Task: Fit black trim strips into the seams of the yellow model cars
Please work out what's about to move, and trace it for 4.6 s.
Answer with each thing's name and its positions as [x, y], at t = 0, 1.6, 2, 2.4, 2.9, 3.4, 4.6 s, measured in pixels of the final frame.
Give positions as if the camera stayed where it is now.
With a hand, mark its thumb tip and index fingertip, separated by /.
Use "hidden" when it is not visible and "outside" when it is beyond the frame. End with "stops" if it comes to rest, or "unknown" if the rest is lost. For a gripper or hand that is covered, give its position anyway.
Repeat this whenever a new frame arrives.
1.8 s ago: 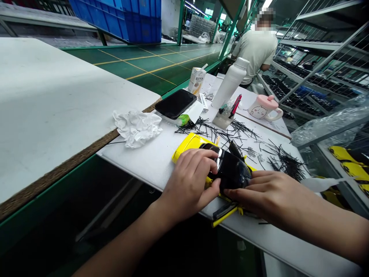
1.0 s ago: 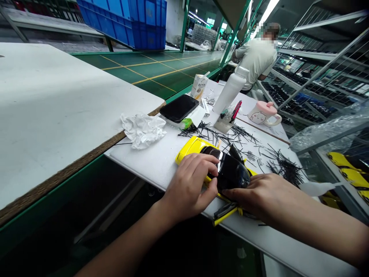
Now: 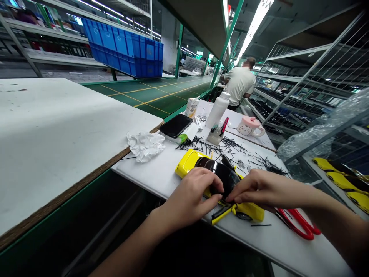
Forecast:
yellow model car: [219, 183] [223, 177] [223, 177] [222, 177] [222, 177] [222, 176] [210, 172]
red-handled scissors: [291, 218] hidden hidden [265, 212] [267, 214] hidden [302, 214]
black trim strip: [225, 202] hidden [228, 184] [228, 184] [228, 183] hidden [209, 184]
left hand: [220, 195]/[223, 194] [219, 184]/[212, 190] [219, 183]/[211, 188] [219, 184]/[210, 188] [220, 183]/[209, 187] [210, 178]/[205, 188] [200, 179]/[194, 189]

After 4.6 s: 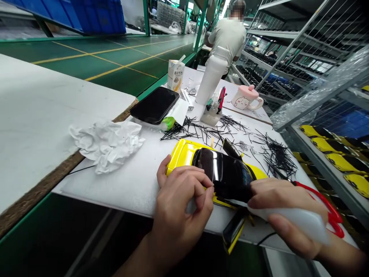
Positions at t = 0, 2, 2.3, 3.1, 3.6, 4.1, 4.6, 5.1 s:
yellow model car: [218, 175] [226, 176] [227, 173] [248, 188] [243, 186] [243, 186] [238, 182] [235, 176]
translucent glue bottle: hidden [351, 140] [311, 163] [313, 174] stops
black tweezers: [281, 191] [281, 191] [281, 191] [366, 202] [342, 189] [329, 187] [300, 190] [319, 225]
black trim strip: [219, 196] hidden hidden [249, 195] [250, 194] [248, 194] [241, 207] [243, 205]
left hand: [203, 187]/[199, 211] [198, 187]/[195, 209] [201, 185]/[196, 203] [232, 191]/[225, 207] [234, 193]/[225, 211] [234, 193]/[226, 211] [215, 189]/[217, 197] [218, 188]/[223, 189]

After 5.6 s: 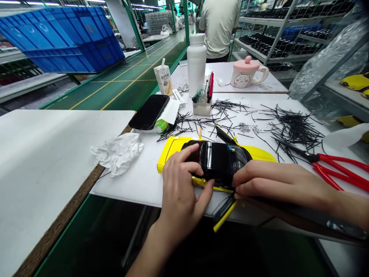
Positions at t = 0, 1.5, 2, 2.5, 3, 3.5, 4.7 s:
yellow model car: [216, 162] [214, 165] [214, 164] [213, 166] [208, 165] [205, 167] [204, 165]
black tweezers: [294, 214] [288, 200] [287, 200] [276, 190] [268, 178] [268, 183] [258, 175]
black trim strip: [223, 188] [221, 190] [221, 190] [217, 190] [214, 190] [217, 191] [212, 187]
right hand: [250, 198]/[244, 205] [242, 195]/[238, 198] [244, 198]/[236, 199] [233, 191]/[235, 192] [225, 183]/[231, 189] [233, 187]/[239, 192] [221, 185]/[227, 189]

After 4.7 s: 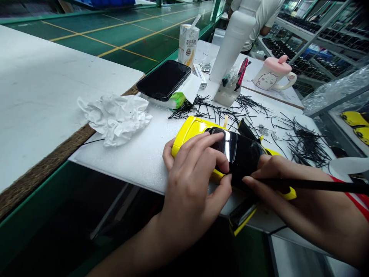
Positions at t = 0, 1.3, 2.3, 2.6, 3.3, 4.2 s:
yellow model car: [234, 158] [239, 166] [238, 167] [242, 165] [240, 165] [238, 164]
black tweezers: [306, 185] [297, 165] hidden hidden hidden hidden
thin metal pick: hidden hidden [315, 54] [310, 147] [272, 175] [265, 181]
left hand: [223, 170]/[224, 173] [213, 175]/[217, 177] [211, 173]/[219, 168] [212, 173]/[224, 169] [212, 176]/[223, 170] [239, 225]/[233, 178]
right hand: [248, 185]/[254, 190] [280, 160]/[292, 161] outside/[340, 41] [366, 115]/[333, 135] [286, 169]/[287, 182] [281, 177]/[282, 190]

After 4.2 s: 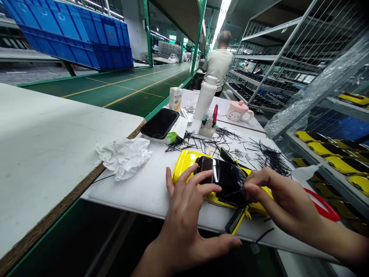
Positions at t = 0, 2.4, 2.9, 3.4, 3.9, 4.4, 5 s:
yellow model car: [222, 182] hidden [197, 183] [205, 186] [214, 190] [215, 186] [225, 183]
black tweezers: hidden [272, 165] [354, 140] hidden hidden hidden hidden
right hand: [247, 186]/[250, 195] [262, 173]/[254, 173] [281, 162]/[277, 157] [303, 210]/[278, 200] [294, 206]/[281, 203] [298, 200]/[281, 200] [292, 203]/[290, 201]

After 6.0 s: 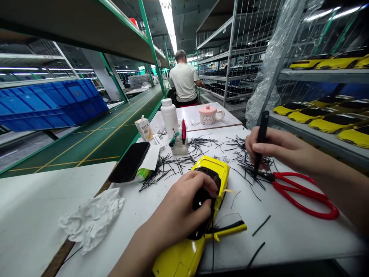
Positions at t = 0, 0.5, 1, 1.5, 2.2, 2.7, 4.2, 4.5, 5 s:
yellow model car: [195, 217] [199, 216] [195, 220] [188, 234] [193, 227] [200, 211] [198, 212] [195, 217] [191, 223]
black tweezers: [261, 143] [254, 173] [251, 188] stops
black trim strip: [213, 235] [222, 215] [230, 197] [230, 190] [239, 195] [223, 188] hidden hidden hidden
left hand: [206, 201]/[218, 199] [209, 206]/[225, 202] [214, 204]/[222, 207] [213, 200]/[216, 192] [215, 208]/[222, 207] [207, 201]/[213, 200] [216, 199]/[215, 193] [218, 197]/[213, 190] [219, 198]/[218, 191]
right hand: [254, 151]/[256, 154] [252, 181]/[260, 184] [241, 180]/[246, 180] [226, 199]/[226, 201] [231, 208]/[227, 212] [227, 145]/[229, 147] [230, 157]/[232, 156] [228, 157]/[232, 156] [228, 180]/[232, 184]

